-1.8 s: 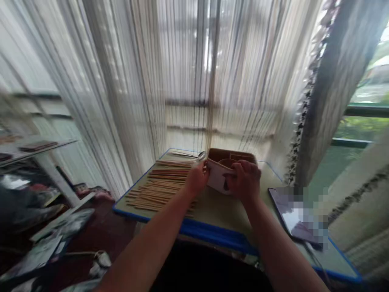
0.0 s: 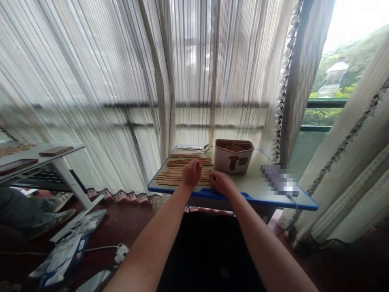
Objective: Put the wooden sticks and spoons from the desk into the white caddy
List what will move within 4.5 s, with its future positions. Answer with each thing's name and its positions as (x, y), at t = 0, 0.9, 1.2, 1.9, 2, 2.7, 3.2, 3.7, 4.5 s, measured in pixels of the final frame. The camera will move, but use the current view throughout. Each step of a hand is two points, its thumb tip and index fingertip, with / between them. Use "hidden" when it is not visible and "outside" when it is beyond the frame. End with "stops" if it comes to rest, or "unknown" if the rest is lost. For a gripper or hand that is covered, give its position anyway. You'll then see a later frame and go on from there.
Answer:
wooden stick: hidden hidden hidden hidden hidden (203, 171) (210, 166) (222, 127) (226, 127)
left hand: (200, 163)/(200, 166) (192, 164)/(194, 170) (199, 173)/(198, 174) (200, 180)/(199, 179) (199, 179)/(198, 177) (197, 173)/(197, 175) (198, 166)/(199, 167) (216, 139)/(217, 138) (217, 145)/(218, 145)
right hand: (210, 178)/(209, 179) (213, 178)/(211, 178) (212, 178)/(211, 178) (212, 180)/(212, 180) (213, 177)/(213, 178) (222, 170)/(221, 171) (224, 167)/(224, 164) (226, 121)/(223, 124) (231, 117)/(231, 118)

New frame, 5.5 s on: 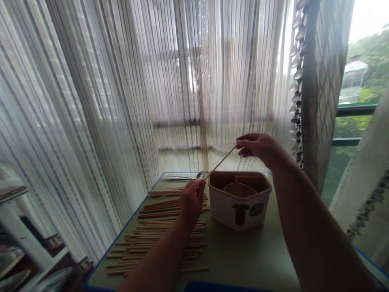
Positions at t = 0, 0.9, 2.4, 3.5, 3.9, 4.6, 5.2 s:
wooden stick: (221, 162) (218, 157) (206, 175) stops
left hand: (204, 184)/(206, 182) (205, 185)/(206, 183) (203, 189)/(207, 188) (161, 239)/(157, 234) (164, 239)/(164, 238) (162, 248)/(162, 248) (166, 245)/(169, 248)
right hand: (235, 141)/(237, 142) (212, 166)/(213, 167) (211, 170)/(211, 169) (180, 228)/(181, 224) (190, 279)/(191, 272) (216, 240)/(217, 238) (190, 256)/(192, 248)

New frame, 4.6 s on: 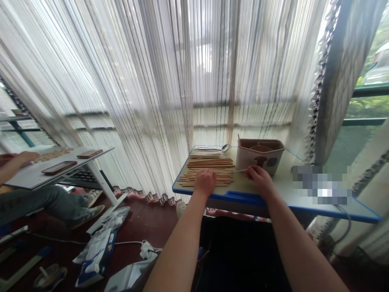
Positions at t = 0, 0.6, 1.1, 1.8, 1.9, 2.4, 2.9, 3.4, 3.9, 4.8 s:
wooden stick: (236, 171) (241, 170) (261, 168) (260, 128) (253, 130) (243, 136) (239, 139) (239, 140) stops
right hand: (248, 167)/(247, 170) (234, 174)/(232, 175) (258, 167)/(254, 169) (257, 129)/(257, 132) (250, 133)/(251, 136) (241, 140)/(241, 142) (238, 144)/(235, 139) (239, 141)/(237, 142) (234, 169)/(231, 165) (231, 178)/(230, 178)

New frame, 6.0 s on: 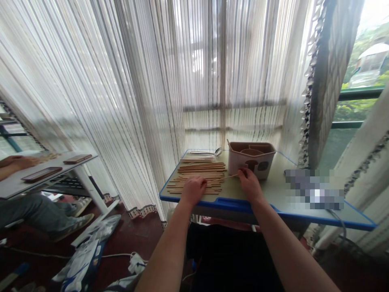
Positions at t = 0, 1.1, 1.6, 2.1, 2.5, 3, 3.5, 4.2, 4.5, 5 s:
wooden stick: (230, 145) (230, 145) (230, 145) (230, 145) (230, 145) (230, 145) (230, 144) (236, 140) stops
wooden stick: (230, 177) (228, 174) (229, 176) (232, 173) (256, 144) (236, 143) (232, 145) (238, 138) (237, 142) (240, 142)
right hand: (239, 170)/(238, 169) (236, 171)/(237, 167) (226, 177)/(224, 176) (226, 176)/(224, 176) (256, 143)/(251, 145) (235, 148)/(237, 152) (224, 148)/(229, 148) (233, 134)/(233, 140) (231, 140)/(234, 146) (233, 138)/(237, 144)

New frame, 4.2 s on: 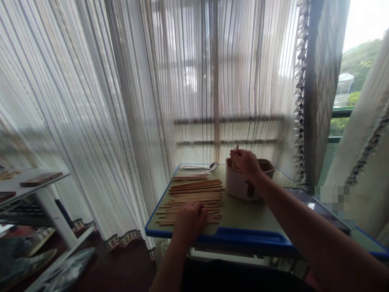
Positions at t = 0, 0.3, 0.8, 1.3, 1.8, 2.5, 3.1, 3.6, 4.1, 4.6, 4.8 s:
wooden stick: (233, 158) (233, 160) (236, 160) (237, 162) stops
wooden stick: (235, 157) (235, 159) (238, 159) (239, 161) stops
wooden stick: (237, 155) (236, 160) (239, 159) (240, 162) (241, 166) stops
wooden stick: hidden hidden hidden hidden hidden (207, 215) (216, 204) (219, 203) (225, 203) stops
left hand: (206, 209)/(205, 212) (207, 209)/(206, 213) (206, 209)/(205, 212) (206, 210)/(205, 212) (196, 211)/(201, 207) (197, 213)/(204, 212) (203, 212)/(203, 214) stops
right hand: (232, 151)/(232, 157) (230, 159)/(233, 165) (233, 156)/(237, 162) (232, 159)/(238, 162) (220, 210)/(218, 209) (224, 215)/(221, 214) (232, 200)/(230, 203) (232, 200)/(232, 197) (241, 196)/(241, 196) (233, 203)/(232, 200) (231, 204)/(229, 203)

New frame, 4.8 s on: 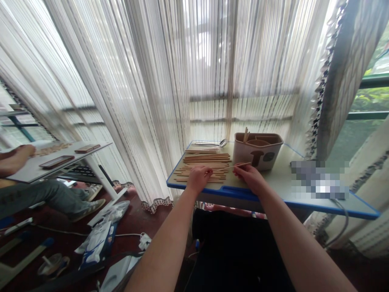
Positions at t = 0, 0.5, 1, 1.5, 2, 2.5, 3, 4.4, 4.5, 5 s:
wooden stick: (231, 167) (231, 168) (235, 167) (254, 131) (248, 126) (244, 132) (239, 132) stops
wooden stick: hidden hidden hidden hidden hidden hidden hidden (212, 173) (213, 172) (229, 168)
right hand: (235, 168)/(234, 168) (235, 168)/(233, 168) (236, 166)/(234, 167) (255, 129)/(256, 131) (244, 126)/(248, 128) (243, 129)/(243, 128) (224, 171)/(223, 171) (227, 175)/(228, 176) (229, 172)/(229, 174) (247, 163)/(244, 169)

